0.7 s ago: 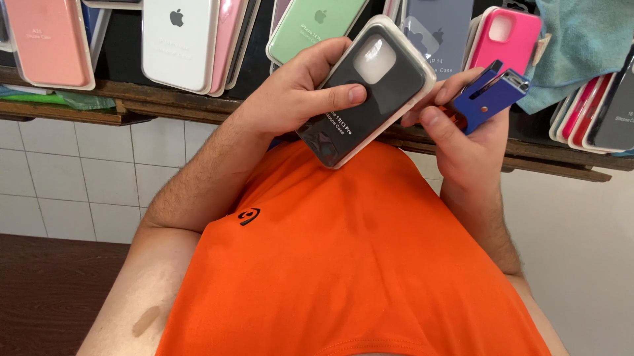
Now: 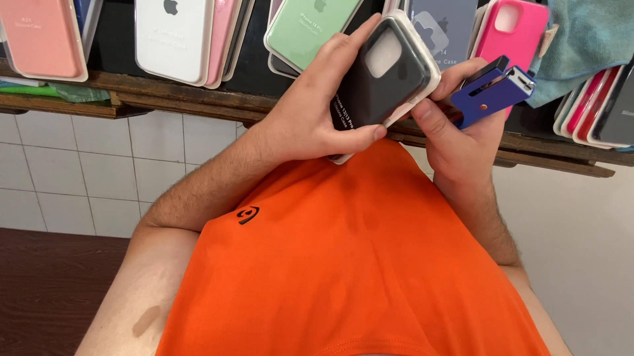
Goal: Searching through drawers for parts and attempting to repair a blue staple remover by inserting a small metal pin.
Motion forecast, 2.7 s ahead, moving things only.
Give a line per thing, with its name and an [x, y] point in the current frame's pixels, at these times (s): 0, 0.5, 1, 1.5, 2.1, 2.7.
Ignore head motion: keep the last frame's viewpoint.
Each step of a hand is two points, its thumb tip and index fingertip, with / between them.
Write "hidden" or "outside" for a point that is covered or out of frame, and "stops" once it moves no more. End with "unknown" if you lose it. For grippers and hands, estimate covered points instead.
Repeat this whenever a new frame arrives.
black phone case in clear packaging: [376, 84] [385, 79] [383, 67] [386, 69] stops
blue stapler: [490, 93] [491, 94] [462, 99] [457, 98] [459, 99] [487, 98]
left hand: [381, 127]/[377, 16] [383, 118]/[377, 23] [386, 108]/[359, 8] [394, 114]/[362, 18] [395, 106]/[360, 20] [400, 117]/[364, 20]
right hand: [417, 101]/[441, 92] [421, 90]/[451, 83] [408, 102]/[410, 67] [410, 99]/[415, 105] [410, 93]/[422, 97] [411, 95]/[434, 88]

